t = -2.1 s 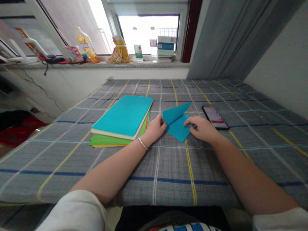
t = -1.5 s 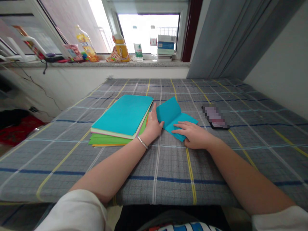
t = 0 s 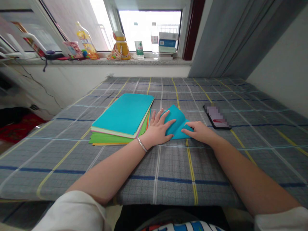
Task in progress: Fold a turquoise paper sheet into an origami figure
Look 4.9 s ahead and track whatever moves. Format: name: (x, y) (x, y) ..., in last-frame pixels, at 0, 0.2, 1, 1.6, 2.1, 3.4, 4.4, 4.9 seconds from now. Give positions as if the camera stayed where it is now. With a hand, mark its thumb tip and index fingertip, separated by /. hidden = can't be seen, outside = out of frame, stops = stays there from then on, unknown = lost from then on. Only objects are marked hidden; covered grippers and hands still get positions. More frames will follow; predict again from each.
left hand: (171, 136)/(175, 121) (169, 136)/(174, 120) (169, 135)/(171, 118) (173, 130)/(174, 120) (173, 129)/(173, 120) (173, 140)/(178, 132) (166, 136)/(171, 136) (167, 136)/(172, 137)
right hand: (182, 131)/(187, 134) (185, 128)/(187, 130) (185, 126)/(189, 129) (185, 126)/(188, 128) (184, 125)/(188, 128) (184, 125)/(189, 128) (178, 133)/(179, 131) (178, 134)/(180, 132)

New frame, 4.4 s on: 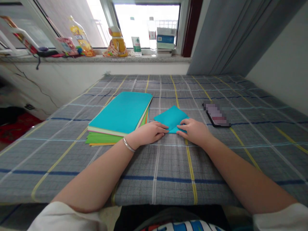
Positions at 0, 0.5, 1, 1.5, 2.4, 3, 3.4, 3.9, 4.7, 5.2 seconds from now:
left hand: (165, 135)/(170, 135) (166, 135)/(170, 136) (163, 132)/(166, 135) (172, 140)/(176, 133) (174, 141)/(178, 132) (173, 143)/(176, 129) (172, 141)/(176, 129) (170, 139)/(170, 137) (168, 136)/(167, 137) (168, 135)/(167, 135)
right hand: (177, 132)/(178, 130) (177, 133)/(179, 131) (177, 133)/(179, 131) (180, 133)/(180, 130) (181, 134)/(180, 130) (181, 137)/(174, 135) (184, 137)/(179, 137) (189, 137)/(190, 142) (201, 137)/(201, 141) (204, 137)/(205, 140)

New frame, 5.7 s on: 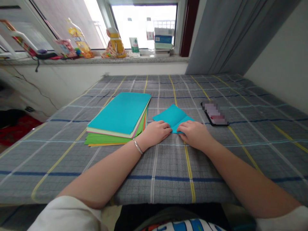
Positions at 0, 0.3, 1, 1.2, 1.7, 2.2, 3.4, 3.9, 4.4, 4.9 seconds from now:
turquoise origami paper sheet: (175, 118) (175, 116) (173, 117) (172, 117) (172, 116) (170, 115) (175, 117) (175, 116) (179, 116) (169, 100)
left hand: (171, 134)/(170, 132) (173, 133)/(170, 131) (169, 127)/(165, 129) (167, 127)/(163, 129) (164, 126)/(164, 126) (170, 129)/(170, 131) (162, 125)/(162, 126) (168, 125)/(167, 123) (162, 119)/(162, 121) (160, 112)/(156, 112)
right hand: (181, 133)/(180, 133) (177, 130)/(178, 132) (188, 126)/(186, 127) (192, 124)/(190, 125) (186, 126)/(184, 124) (175, 130)/(175, 132) (194, 119)/(193, 121) (187, 123)/(185, 125) (194, 117)/(192, 112) (187, 118)/(195, 106)

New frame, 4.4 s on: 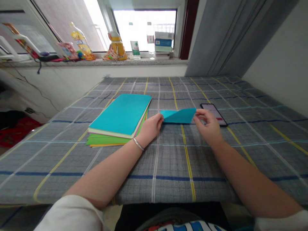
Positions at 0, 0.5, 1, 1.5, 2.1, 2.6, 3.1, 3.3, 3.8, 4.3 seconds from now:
turquoise origami paper sheet: (179, 117) (169, 101) (179, 119) (178, 122) (177, 124) (175, 122) stops
left hand: (162, 120)/(163, 121) (160, 113)/(157, 113) (167, 121)/(162, 121) (169, 130)/(172, 124) (169, 130)/(169, 118) (167, 122)/(167, 116) (165, 125)/(165, 118) (166, 125)/(166, 118) (167, 127)/(166, 119) (167, 130)/(166, 124)
right hand: (193, 118)/(192, 113) (187, 119)/(195, 107) (187, 122)/(188, 118) (187, 126)/(186, 125) (188, 129)/(185, 121) (186, 129)/(182, 125) (194, 130)/(184, 125) (193, 130)/(186, 125) (188, 135)/(186, 137) (183, 127)/(186, 130)

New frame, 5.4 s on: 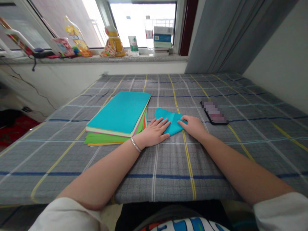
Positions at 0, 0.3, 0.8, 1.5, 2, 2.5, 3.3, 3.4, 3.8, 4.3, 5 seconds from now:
left hand: (170, 135)/(170, 123) (167, 133)/(170, 123) (171, 133)/(170, 121) (171, 132)/(173, 122) (172, 130)/(173, 121) (171, 125)/(169, 115) (176, 120)/(180, 114) (176, 121)/(179, 114) (167, 134)/(174, 128) (168, 130)/(173, 122) (172, 130)/(176, 121)
right hand: (178, 121)/(180, 122) (178, 121)/(180, 122) (178, 121)/(181, 123) (179, 121)/(182, 123) (182, 119)/(185, 124) (181, 125)/(182, 127) (182, 132)/(176, 128) (182, 131)/(176, 127) (182, 131)/(177, 126) (181, 126)/(181, 126) (189, 139)/(184, 138)

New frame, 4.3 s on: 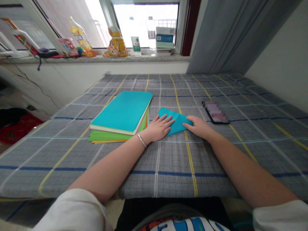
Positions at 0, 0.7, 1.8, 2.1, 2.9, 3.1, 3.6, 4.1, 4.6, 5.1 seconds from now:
left hand: (170, 129)/(174, 121) (174, 128)/(178, 121) (169, 131)/(172, 121) (171, 133)/(173, 121) (173, 130)/(176, 122) (174, 131)/(176, 122) (174, 131)/(176, 122) (174, 133)/(176, 122) (171, 135)/(176, 123) (170, 136)/(176, 123)
right hand: (182, 125)/(183, 125) (190, 137)/(186, 136) (182, 123)/(185, 126) (182, 123)/(185, 125) (182, 122)/(185, 125) (183, 122)/(184, 122) (177, 134)/(174, 133) (178, 134)/(177, 136) (180, 135)/(175, 136) (179, 138)/(171, 137)

